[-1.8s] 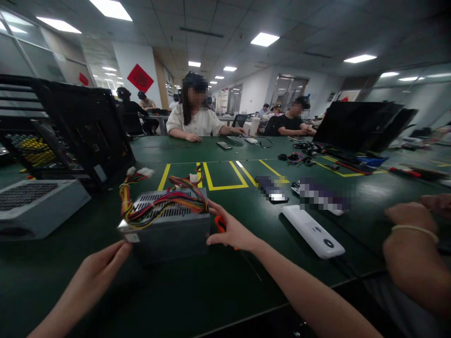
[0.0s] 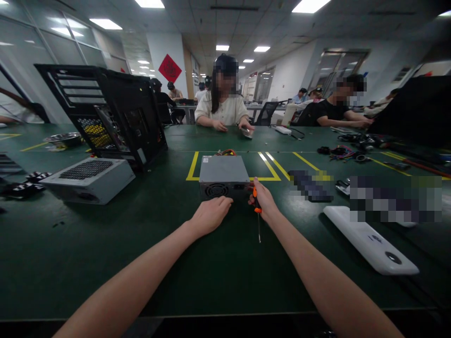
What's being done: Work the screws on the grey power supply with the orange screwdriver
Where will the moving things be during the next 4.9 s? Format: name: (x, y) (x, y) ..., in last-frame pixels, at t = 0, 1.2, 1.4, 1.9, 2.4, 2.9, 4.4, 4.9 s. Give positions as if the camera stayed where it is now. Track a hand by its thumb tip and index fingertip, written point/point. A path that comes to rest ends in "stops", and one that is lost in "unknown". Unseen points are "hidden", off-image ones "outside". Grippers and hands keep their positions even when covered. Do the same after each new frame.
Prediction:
orange and black screwdriver: (256, 203) (272, 195) (278, 197) (272, 197) (268, 197) (255, 187) (231, 183) (226, 187)
left hand: (227, 205)/(230, 202) (220, 208)/(223, 205) (220, 208)/(220, 206) (221, 207)/(223, 206) (218, 206)/(219, 206) (214, 202)/(216, 203) (220, 212)/(225, 199) (220, 213)/(223, 204)
right hand: (255, 178)/(249, 184) (280, 177)/(271, 188) (288, 177)/(275, 191) (279, 179)/(268, 194) (276, 179)/(264, 193) (259, 168)/(250, 184) (237, 163)/(229, 182) (228, 170)/(222, 190)

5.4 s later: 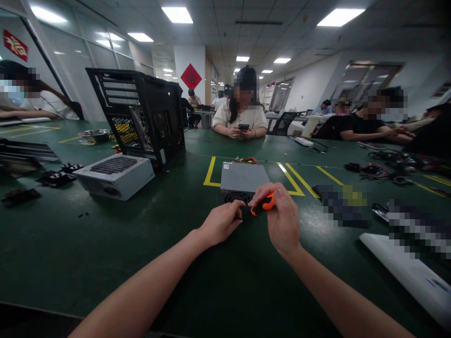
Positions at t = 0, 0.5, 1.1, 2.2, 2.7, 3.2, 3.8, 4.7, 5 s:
orange and black screwdriver: (264, 204) (278, 244) (270, 260) (274, 258) (273, 258) (271, 258) (274, 255) (282, 247) (281, 247)
left hand: (241, 222)/(247, 209) (236, 220)/(248, 212) (239, 223)/(248, 218) (231, 211)/(234, 208) (241, 208)/(243, 217) (242, 209)/(243, 216) stops
right hand: (277, 191)/(262, 200) (275, 242)/(273, 238) (259, 244)/(258, 244) (264, 240)/(262, 242) (264, 239)/(261, 241) (262, 242)/(259, 245) (265, 238)/(263, 240) (276, 232)/(273, 236) (273, 231)/(272, 235)

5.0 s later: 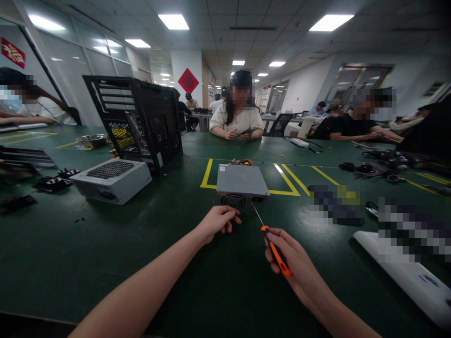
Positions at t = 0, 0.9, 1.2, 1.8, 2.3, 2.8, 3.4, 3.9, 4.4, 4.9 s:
orange and black screwdriver: (274, 247) (273, 245) (273, 245) (275, 244) (271, 243) (272, 243) (271, 244) (274, 244) (280, 239) (269, 232)
left hand: (236, 212)/(240, 214) (236, 212)/(240, 214) (236, 213)/(240, 214) (237, 213)/(241, 215) (238, 214)/(241, 216) (239, 216)/(242, 218) (247, 209)/(251, 209) (253, 201)/(257, 203) (256, 201)/(256, 204) (252, 203)/(256, 203)
right hand: (267, 231)/(266, 236) (264, 231)/(265, 233) (264, 230)/(265, 237) (265, 235)/(267, 235) (267, 231)/(264, 236) (267, 229)/(264, 236) (264, 232)/(264, 236) (267, 236)/(269, 236) (271, 250)/(273, 228) (266, 244)/(263, 233)

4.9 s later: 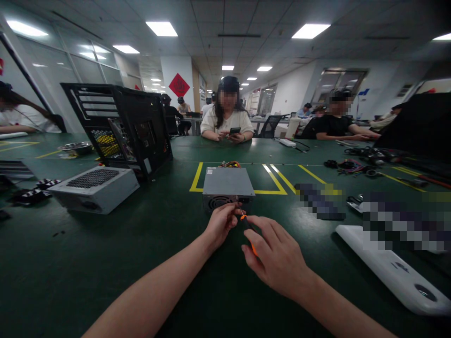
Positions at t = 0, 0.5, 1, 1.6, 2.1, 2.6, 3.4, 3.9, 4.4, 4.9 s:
orange and black screwdriver: (249, 232) (253, 227) stops
left hand: (237, 204)/(241, 204) (237, 208)/(241, 205) (232, 205)/(234, 193) stops
right hand: (247, 244)/(244, 234) (256, 242)/(249, 238) (254, 244)/(249, 237) (254, 244)/(246, 239) (255, 241)/(250, 234) (252, 243)/(248, 237) (255, 242)/(250, 237) (256, 239)/(254, 234) (255, 242)/(250, 236) (254, 242)/(251, 236)

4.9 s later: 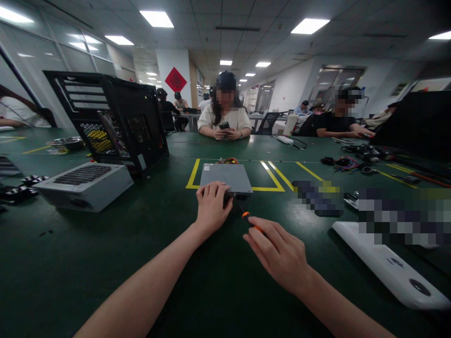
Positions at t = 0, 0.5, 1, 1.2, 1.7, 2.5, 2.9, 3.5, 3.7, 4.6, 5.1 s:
orange and black screwdriver: (254, 225) (255, 225) (251, 229) (256, 226) (251, 236) (246, 233) (248, 229) (243, 233) (248, 229) (246, 227) (252, 228)
right hand: (252, 240)/(249, 234) (254, 239)/(249, 234) (251, 241)/(245, 237) (252, 240)/(248, 235) (249, 249)/(242, 244) (245, 245)/(239, 241) (245, 243)/(241, 238) (244, 250)/(234, 239) (243, 245)/(240, 236) (247, 243)/(243, 235) (249, 238)/(249, 229)

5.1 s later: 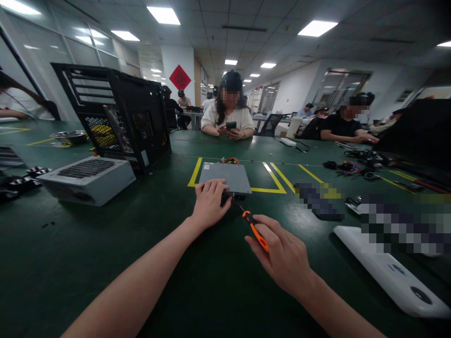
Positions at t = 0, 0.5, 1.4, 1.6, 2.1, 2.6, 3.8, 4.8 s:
orange and black screwdriver: (255, 228) (252, 231) (249, 233) (248, 232) (256, 228) (252, 233) (290, 221) (284, 211)
left hand: (229, 198)/(228, 189) (229, 198)/(229, 189) (228, 199)/(229, 189) (229, 198)/(228, 189) (229, 198)/(229, 189) (229, 199)/(229, 189) (228, 199)/(229, 189) (243, 217)/(242, 216)
right hand: (251, 238)/(252, 229) (250, 238)/(250, 230) (248, 242)/(245, 233) (249, 241)/(242, 233) (249, 239)/(250, 231) (251, 238)/(247, 232) (283, 224)/(297, 212) (272, 213)/(281, 191)

